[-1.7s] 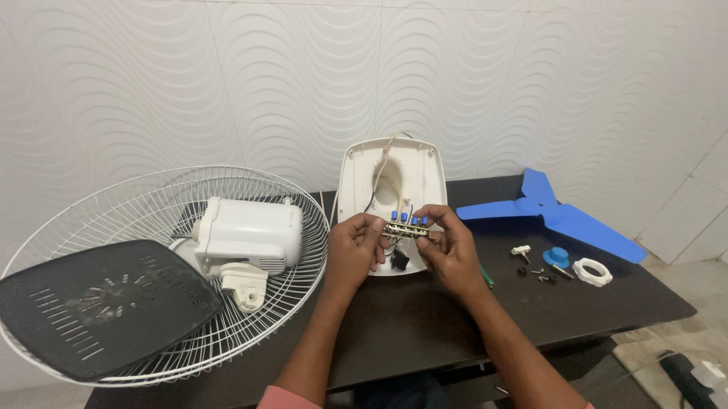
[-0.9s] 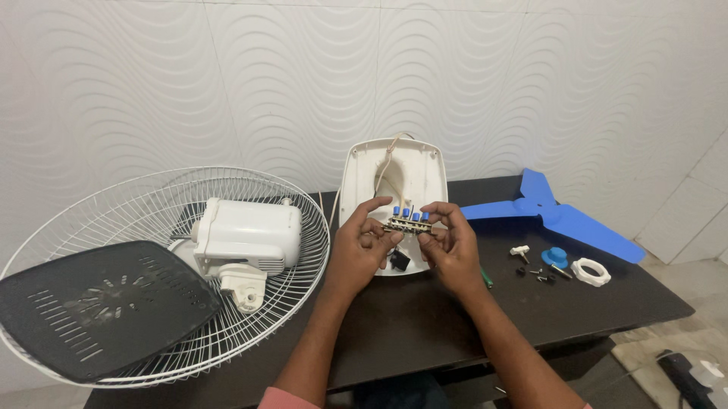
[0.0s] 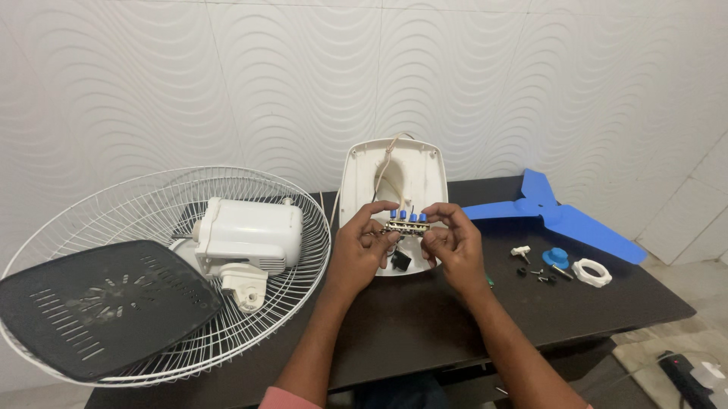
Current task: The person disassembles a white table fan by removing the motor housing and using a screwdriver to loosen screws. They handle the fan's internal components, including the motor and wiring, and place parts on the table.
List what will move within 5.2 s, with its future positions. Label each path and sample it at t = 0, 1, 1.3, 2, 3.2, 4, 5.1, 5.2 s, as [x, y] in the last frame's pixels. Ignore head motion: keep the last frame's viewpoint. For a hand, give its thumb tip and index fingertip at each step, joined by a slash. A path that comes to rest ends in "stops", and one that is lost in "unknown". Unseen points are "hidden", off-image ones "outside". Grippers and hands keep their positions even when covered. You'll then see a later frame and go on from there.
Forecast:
right hand: [423, 232]/[427, 213] [414, 239]/[415, 212] [415, 240]/[418, 212] [418, 237]/[427, 213] [416, 238]/[420, 214] [416, 238]/[419, 210] [408, 244]/[412, 216] [409, 242]/[412, 220]

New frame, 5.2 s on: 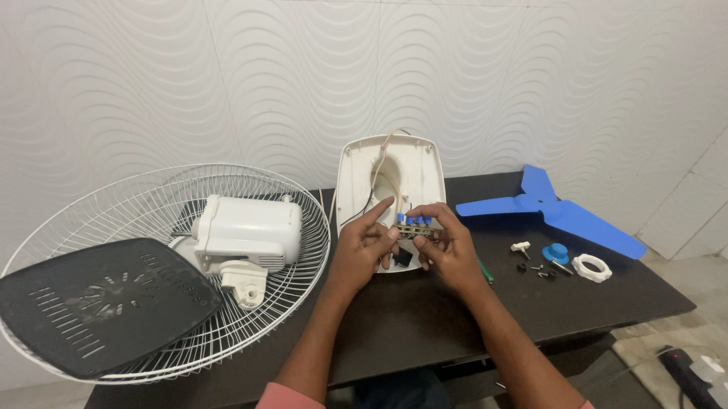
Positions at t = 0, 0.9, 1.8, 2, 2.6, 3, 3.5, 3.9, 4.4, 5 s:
switch assembly with blue buttons: [415, 228] [410, 230] [415, 231] [410, 225] [411, 229] [406, 225] [383, 196] [367, 188] [369, 190] [419, 226]
left hand: [398, 232]/[393, 200] [394, 229]/[403, 218] [391, 230]/[390, 199] [389, 221]/[399, 221] [390, 219]/[389, 240] [387, 215]/[392, 230] [370, 211]/[365, 201] [356, 204]/[351, 197] [362, 207]/[352, 197] [402, 243]/[396, 230]
right hand: [410, 240]/[412, 218] [409, 239]/[413, 213] [408, 242]/[428, 200] [417, 234]/[428, 199] [434, 218]/[419, 219] [433, 223]/[423, 218] [416, 231]/[421, 215] [395, 265]/[404, 237] [410, 213]/[412, 204] [454, 213]/[435, 209]

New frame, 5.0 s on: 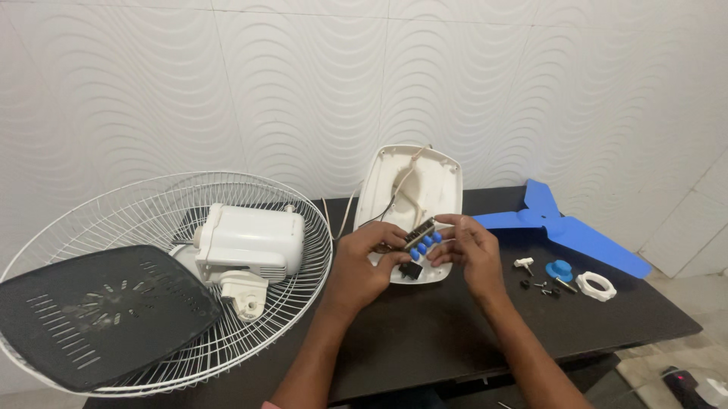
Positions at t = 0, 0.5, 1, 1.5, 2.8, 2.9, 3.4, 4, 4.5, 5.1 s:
switch assembly with blue buttons: [422, 237] [423, 269] [441, 267] [410, 297] [405, 298] [405, 298] [405, 298] [405, 298] [405, 298] [395, 286]
white fan base with stand: [409, 207] [403, 208] [405, 212] [408, 211] [401, 188] [402, 189] [405, 203] [403, 207] [396, 196] [375, 192]
left hand: [405, 254]/[400, 241] [354, 219]/[344, 193] [364, 231]/[352, 201] [362, 233]/[353, 204] [391, 247]/[391, 237] [387, 249]/[387, 241] [396, 266]/[387, 247] [361, 244]/[354, 211] [385, 254]/[392, 221] [294, 274]/[251, 188]
right hand: [457, 224]/[438, 221] [442, 259]/[442, 251] [467, 271]/[467, 253] [427, 297]/[430, 287] [457, 210]/[434, 211] [455, 214]/[434, 212] [443, 234]/[436, 250] [434, 244]/[453, 232] [435, 244]/[442, 231] [395, 305]/[398, 275]

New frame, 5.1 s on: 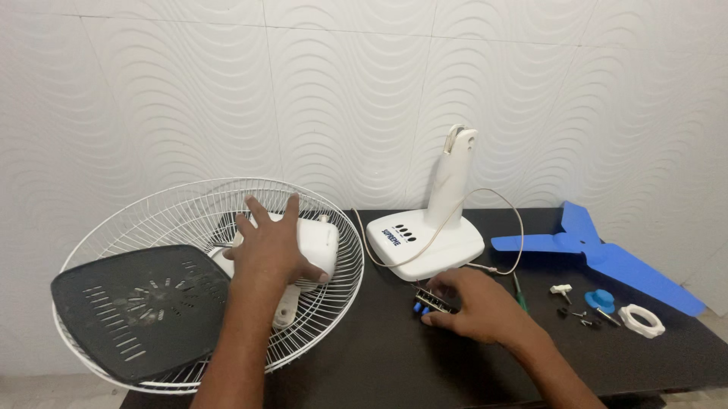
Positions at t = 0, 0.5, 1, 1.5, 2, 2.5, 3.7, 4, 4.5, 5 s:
switch assembly with blue buttons: [431, 303] [488, 271] [486, 273] [477, 271] hidden hidden hidden hidden [511, 272] [511, 272]
white fan motor housing: [293, 250] [297, 246] [288, 235] [294, 207] [380, 214] [475, 275] [454, 282] [451, 280] [453, 275] [448, 273]
left hand: [330, 282]/[294, 195] [300, 282]/[300, 231] [296, 266]/[284, 224] [315, 243]/[282, 177] [383, 245]/[391, 201] [467, 321]/[422, 228] [434, 270]/[405, 250] [436, 276]/[406, 247] [439, 274]/[397, 243] [431, 268]/[386, 242]
right hand: [428, 323]/[432, 292] [496, 279]/[493, 261] [492, 288]/[481, 256] [465, 271]/[469, 241] [446, 257]/[433, 193] [514, 308]/[493, 245] [498, 245]/[462, 278] [502, 243]/[479, 291] [503, 276]/[508, 260] [535, 275]/[531, 263]

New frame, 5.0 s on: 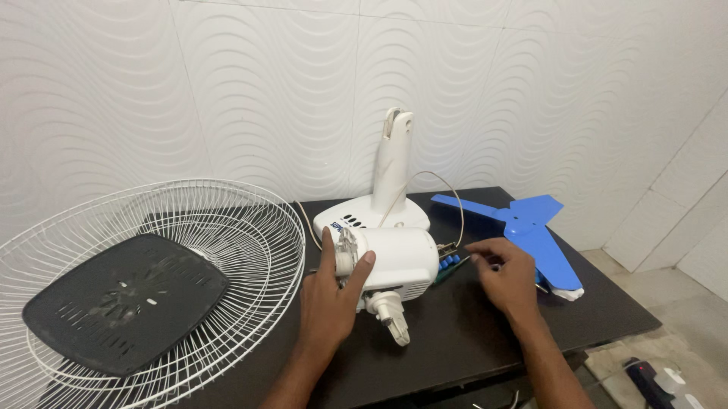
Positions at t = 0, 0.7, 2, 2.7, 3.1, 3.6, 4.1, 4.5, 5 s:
white fan motor housing: [388, 260] [391, 261] [397, 265] [397, 265] [399, 259] [404, 261] [399, 261] [389, 256] [395, 260]
green-handled screwdriver: [453, 268] [460, 243] [413, 227] [451, 228] [471, 222] [476, 223] [478, 223] [466, 225] [463, 228]
left hand: [371, 257]/[327, 234] [356, 252]/[328, 246] [376, 274]/[351, 227] [407, 311]/[386, 235] [411, 299]/[381, 224] [413, 304]/[379, 225] [405, 306]/[373, 226] [406, 297]/[371, 223] [383, 259]/[344, 213]
right hand: [473, 254]/[469, 243] [470, 244]/[478, 231] [423, 221]/[416, 218] [471, 223]/[458, 226] [481, 227]/[462, 237] [457, 236]/[446, 251] [450, 237]/[447, 243] [442, 255]/[439, 234] [442, 244]/[435, 246]

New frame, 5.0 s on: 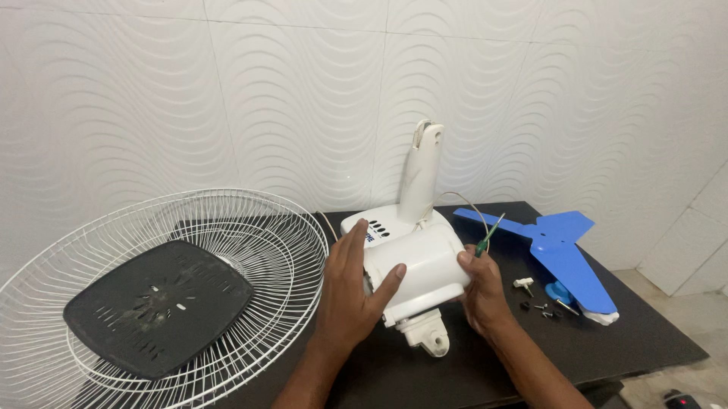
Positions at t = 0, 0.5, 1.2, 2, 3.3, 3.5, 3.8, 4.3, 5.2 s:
white fan motor housing: [415, 272] [417, 273] [405, 257] [407, 261] [407, 273] [407, 274] [405, 278] [407, 276] [408, 273]
green-handled screwdriver: [485, 241] [485, 240] [479, 252] [461, 287] [454, 264] [461, 258] [455, 258] [450, 275] [423, 282]
left hand: [404, 270]/[365, 225] [403, 267]/[366, 240] [376, 247]/[364, 253] [388, 254]/[364, 252] [402, 270]/[372, 246] [402, 273]/[373, 244] [410, 270]/[377, 246] [387, 251]/[375, 248] [392, 271]/[394, 247]
right hand: [463, 256]/[456, 258] [465, 246]/[450, 251] [453, 268]/[461, 269] [426, 314]/[437, 297] [461, 268]/[454, 294] [469, 262]/[458, 285] [463, 264]/[454, 282] [445, 276]/[448, 276] [418, 273]/[429, 284]

